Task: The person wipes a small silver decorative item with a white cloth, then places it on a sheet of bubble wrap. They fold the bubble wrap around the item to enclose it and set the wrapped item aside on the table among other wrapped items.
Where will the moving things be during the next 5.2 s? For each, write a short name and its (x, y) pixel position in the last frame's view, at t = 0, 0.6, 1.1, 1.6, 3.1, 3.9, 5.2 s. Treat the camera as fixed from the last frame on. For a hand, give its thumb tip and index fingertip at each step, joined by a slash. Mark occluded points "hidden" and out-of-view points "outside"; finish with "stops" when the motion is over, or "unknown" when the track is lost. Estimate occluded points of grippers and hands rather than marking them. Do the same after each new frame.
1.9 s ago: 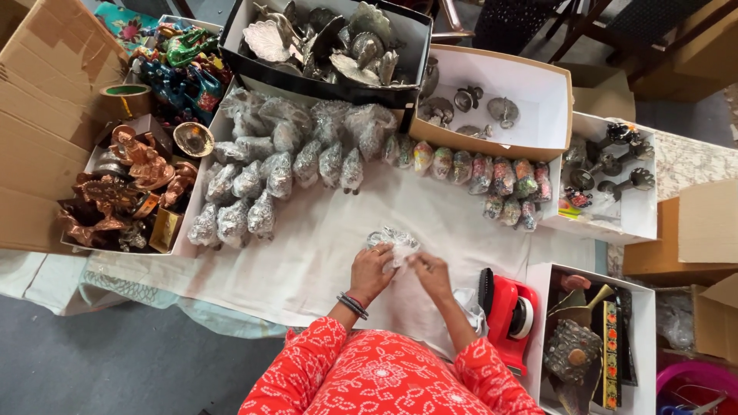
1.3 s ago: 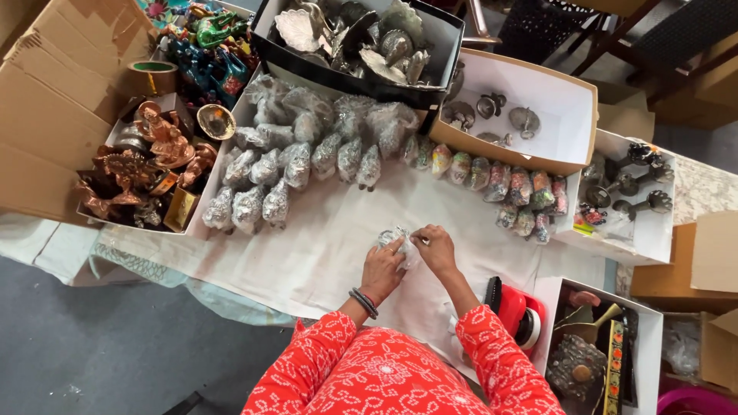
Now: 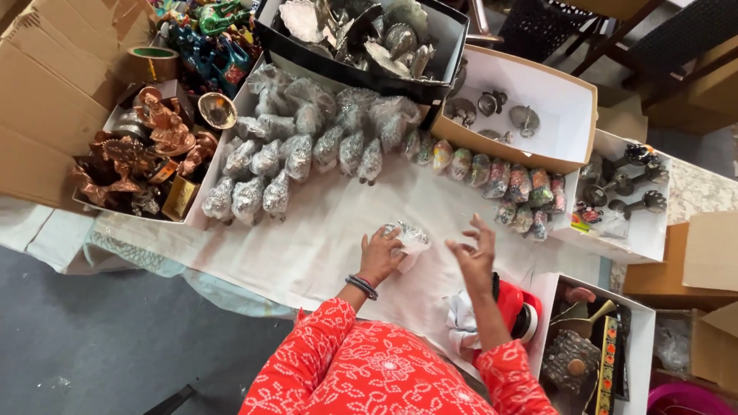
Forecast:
left hand: (405, 256)/(402, 250) (403, 279)/(400, 252) (411, 255)/(403, 249) (409, 269)/(402, 252) (400, 249)/(395, 250) (399, 263)/(399, 240) (396, 263)/(399, 241)
right hand: (446, 240)/(469, 215) (412, 249)/(430, 208) (416, 251)/(441, 216) (420, 265)/(450, 239) (409, 254)/(438, 220) (414, 248)/(436, 214) (409, 240)/(406, 238)

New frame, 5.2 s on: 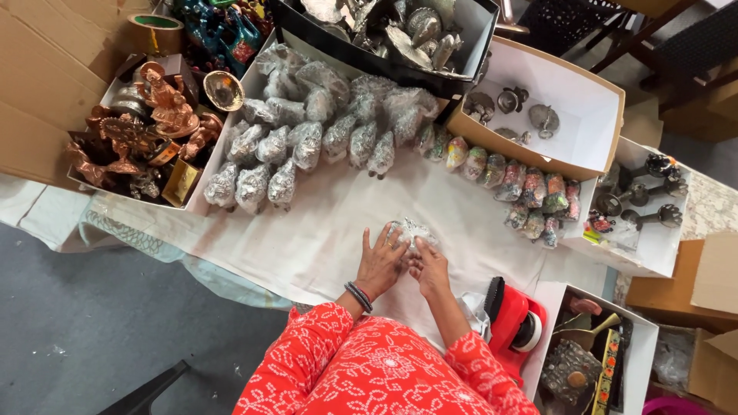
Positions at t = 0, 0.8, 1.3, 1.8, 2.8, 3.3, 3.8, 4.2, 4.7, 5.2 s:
silver figurine in bubble wrap: (411, 236) (408, 239) (413, 241) (406, 241) (420, 239) (406, 248) (400, 246) (397, 235) (389, 245) (390, 242)
left hand: (403, 264)/(408, 242) (397, 261)/(408, 242) (396, 262)/(401, 232) (397, 259)/(399, 234) (403, 242)/(400, 222) (395, 239)/(399, 220) (375, 239)/(371, 232) (408, 240)/(387, 227) (389, 255)/(380, 232) (391, 254)/(382, 233)
right hand: (418, 241)/(414, 237) (428, 254)/(428, 235) (432, 273)/(420, 255) (410, 258)/(419, 236) (430, 260)/(440, 245) (406, 269)/(425, 253) (398, 267)/(419, 245) (394, 280)/(412, 247) (403, 280)/(412, 262) (393, 286)/(400, 258)

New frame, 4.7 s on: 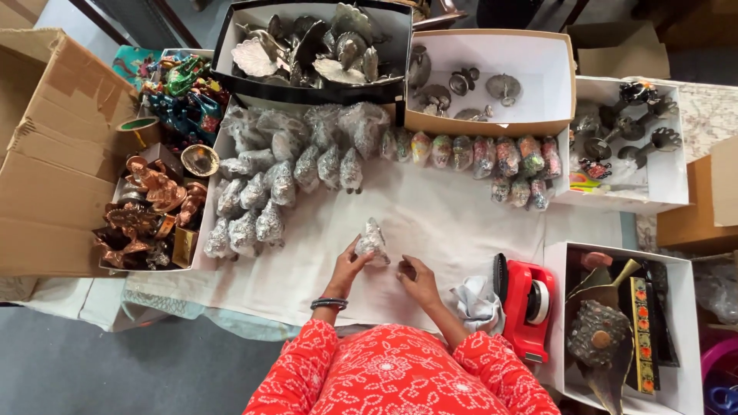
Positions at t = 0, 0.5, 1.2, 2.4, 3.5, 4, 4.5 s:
silver figurine in bubble wrap: (371, 243) (373, 241) (377, 245) (377, 241) (293, 214) stops
left hand: (372, 253)/(362, 234) (375, 251)/(365, 235) (382, 252)/(370, 231) (380, 251)/(369, 234) (309, 222)/(291, 213) (317, 223)/(279, 211) (309, 222)/(287, 221)
right hand: (398, 273)/(403, 254) (387, 280)/(387, 253) (393, 263)/(380, 234) (389, 270)/(388, 240) (410, 264)/(417, 242) (409, 265)/(414, 245) (407, 266)/(410, 247)

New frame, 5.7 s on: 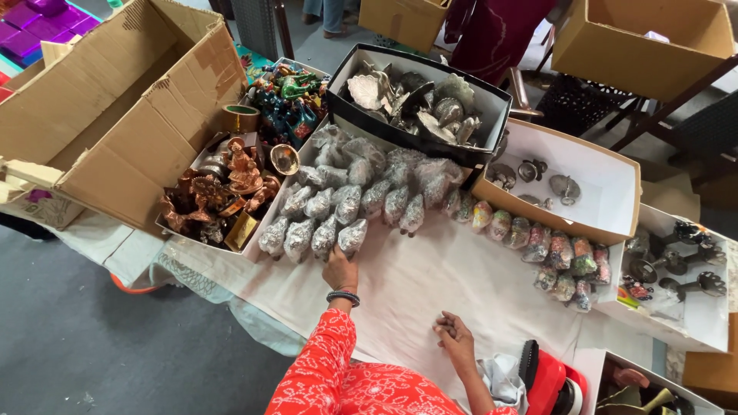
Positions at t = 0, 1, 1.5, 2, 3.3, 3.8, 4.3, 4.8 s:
left hand: (359, 250)/(338, 244) (352, 251)/(336, 246) (396, 309)/(390, 280) (397, 309)/(391, 282) (257, 158)/(225, 139) (250, 156)/(234, 150) (236, 150)/(221, 144) (233, 135)/(224, 124)
right hand: (437, 326)/(442, 311) (432, 331)/(436, 316) (434, 330)/(437, 316) (459, 288)/(474, 271) (451, 327)/(468, 315) stops

